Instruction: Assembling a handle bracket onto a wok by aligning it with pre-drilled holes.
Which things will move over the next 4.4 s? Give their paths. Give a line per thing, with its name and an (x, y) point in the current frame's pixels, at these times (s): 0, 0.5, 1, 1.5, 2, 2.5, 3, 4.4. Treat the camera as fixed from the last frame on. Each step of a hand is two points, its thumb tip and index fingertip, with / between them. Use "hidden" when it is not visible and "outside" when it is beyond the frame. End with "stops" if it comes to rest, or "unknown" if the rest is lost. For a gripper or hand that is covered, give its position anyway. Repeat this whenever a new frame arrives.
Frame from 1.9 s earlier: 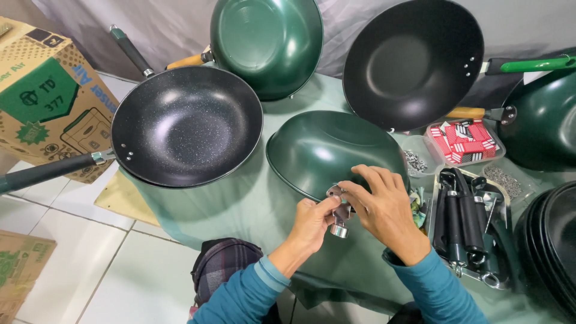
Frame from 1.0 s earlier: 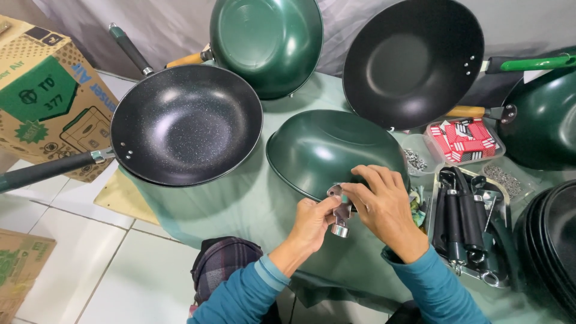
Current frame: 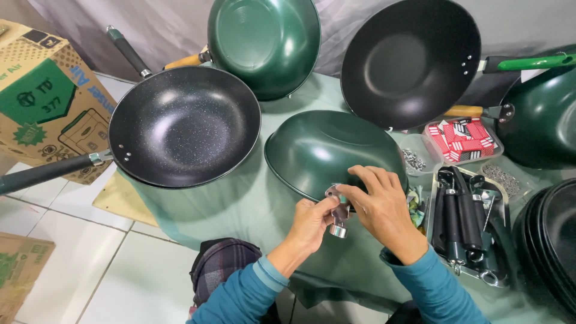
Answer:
left hand: (344, 198)/(340, 203) (343, 198)/(339, 205) (337, 200)/(340, 209) (329, 203)/(331, 218) (328, 204)/(327, 216) (333, 201)/(334, 212) (335, 202)/(338, 210) (335, 203)/(336, 214)
right hand: (348, 190)/(339, 189) (345, 188)/(341, 188) (423, 159)/(418, 151) (408, 165)/(398, 156) (413, 162)/(414, 166) (417, 158)/(415, 155) (425, 151)/(424, 154) (407, 157)/(407, 156)

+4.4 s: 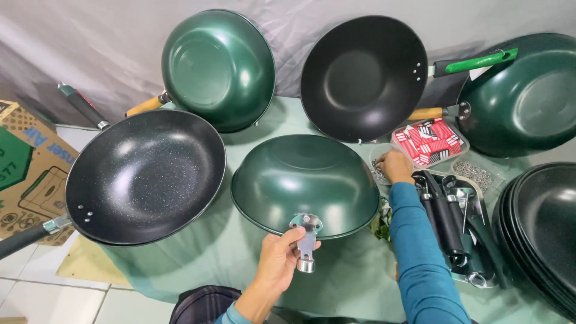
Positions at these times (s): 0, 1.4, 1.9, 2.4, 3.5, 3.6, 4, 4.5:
left hand: (303, 229)/(305, 240) (307, 226)/(311, 231) (308, 227)/(309, 233) (308, 228)/(310, 237) (310, 222)/(311, 228) stops
right hand: (378, 164)/(378, 162) (395, 160)/(390, 155) (389, 161)/(388, 164) (382, 159)/(387, 161) (356, 226)/(356, 224) (341, 228)/(346, 233) (322, 218)/(328, 209) (325, 217)/(331, 208)

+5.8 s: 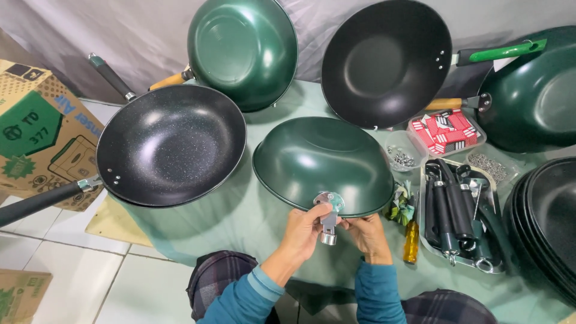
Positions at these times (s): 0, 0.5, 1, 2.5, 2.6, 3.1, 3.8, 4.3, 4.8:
small silver nut: hidden (369, 233) (325, 193) hidden hidden hidden (330, 202) stops
left hand: (336, 207)/(332, 212) (326, 202)/(320, 215) (323, 202)/(323, 203) stops
right hand: (343, 215)/(344, 214) (371, 237)/(366, 225) (334, 194)/(326, 191) (335, 205)/(328, 202) (335, 205)/(327, 203) (338, 202)/(338, 207) (336, 198)/(345, 211) (331, 203)/(338, 203) (334, 203)/(334, 201)

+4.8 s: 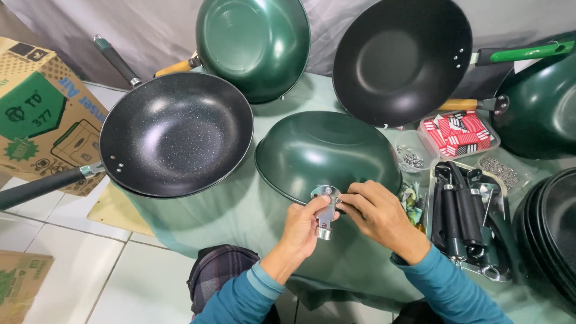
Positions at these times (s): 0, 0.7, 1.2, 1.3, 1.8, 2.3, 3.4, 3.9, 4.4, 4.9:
right hand: (341, 201)/(342, 199) (338, 205)/(340, 196) (341, 201)/(337, 198) (342, 201)/(338, 199) (343, 203)/(345, 200) (367, 200)/(346, 200) (350, 203)/(340, 202) (347, 201)/(340, 202) (365, 178)/(364, 169) (405, 158)/(403, 149)

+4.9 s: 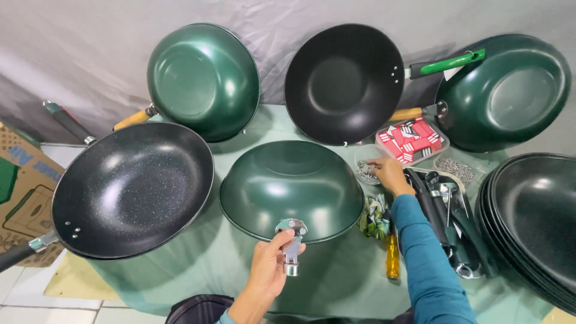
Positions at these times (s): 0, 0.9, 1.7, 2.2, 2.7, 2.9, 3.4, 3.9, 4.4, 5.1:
silver metal handle bracket: (291, 246) (291, 249) (294, 242) (298, 242) (296, 242) (296, 242) (298, 242) (300, 239) (306, 233) (306, 235)
left hand: (292, 231)/(296, 240) (293, 235)/(297, 242) (280, 229)/(290, 234) (287, 233)/(296, 241) (287, 231)/(296, 238) (287, 230)/(296, 239) (289, 230)/(301, 238) (289, 229)/(302, 239) (294, 225)/(309, 234) (295, 224)/(305, 231)
right hand: (370, 170)/(366, 162) (359, 167)/(361, 166) (372, 163)/(371, 161) (371, 162)/(368, 163) (373, 168)/(375, 170) (374, 164)/(368, 163) (365, 174)/(366, 173) (376, 156)/(380, 153) (373, 216)/(374, 218) (318, 207)/(306, 216)

